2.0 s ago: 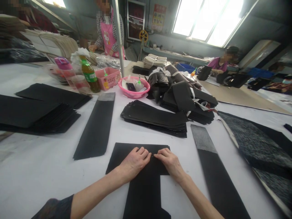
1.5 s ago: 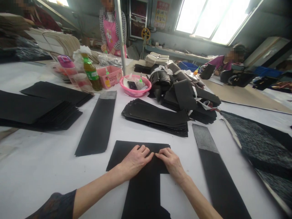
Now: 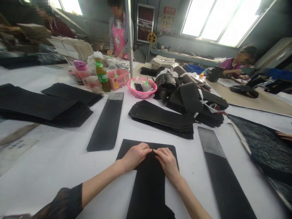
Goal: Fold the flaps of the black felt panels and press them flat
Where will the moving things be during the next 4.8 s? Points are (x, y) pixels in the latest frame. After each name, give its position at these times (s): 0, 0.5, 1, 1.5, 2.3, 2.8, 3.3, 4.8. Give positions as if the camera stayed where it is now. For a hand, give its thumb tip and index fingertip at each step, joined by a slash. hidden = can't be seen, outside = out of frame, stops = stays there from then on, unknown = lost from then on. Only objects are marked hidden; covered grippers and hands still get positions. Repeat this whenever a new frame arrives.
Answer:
wide black felt panel: (149, 187) (149, 184) (150, 182) (150, 182) (150, 183) (150, 183) (150, 185) (151, 181)
left hand: (147, 153)/(152, 152) (143, 152)/(145, 153) (143, 152)/(144, 154) (144, 152)/(144, 155) (142, 152)/(144, 153) (140, 153)/(144, 152) (142, 155)/(149, 151) (138, 154)/(144, 151)
right hand: (157, 155)/(153, 151) (156, 155)/(151, 151) (158, 155)/(150, 150) (158, 156)/(150, 150) (157, 157)/(149, 150) (158, 157)/(149, 151) (158, 156)/(151, 151) (168, 159)/(163, 155)

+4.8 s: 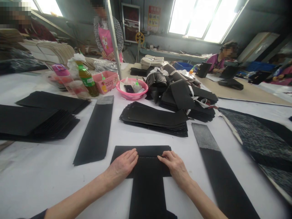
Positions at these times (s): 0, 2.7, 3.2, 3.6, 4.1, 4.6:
wide black felt panel: (148, 189) hidden hidden outside outside outside

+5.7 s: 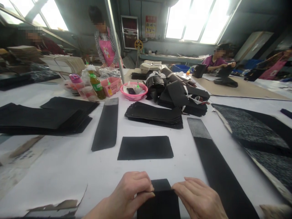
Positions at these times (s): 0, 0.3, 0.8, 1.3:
wide black felt panel: (159, 206) (149, 201) (151, 207) (149, 208)
left hand: (152, 193)/(148, 199) (141, 176)/(137, 183) (146, 177)/(144, 182) (144, 182)/(144, 186)
right hand: (184, 192)/(175, 191) (202, 178)/(196, 169) (157, 175)/(152, 178) (156, 179)/(153, 186)

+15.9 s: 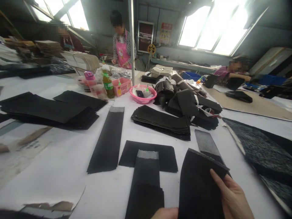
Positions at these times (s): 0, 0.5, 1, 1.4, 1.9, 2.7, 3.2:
wide black felt panel: (201, 192) (185, 181) (149, 185) (147, 181) (147, 177) stops
right hand: (213, 172)/(210, 165) (193, 151)/(193, 148) (161, 161)/(160, 161) (158, 160)/(158, 163) (158, 158)/(158, 162) (159, 158)/(159, 165) (157, 158)/(159, 165)

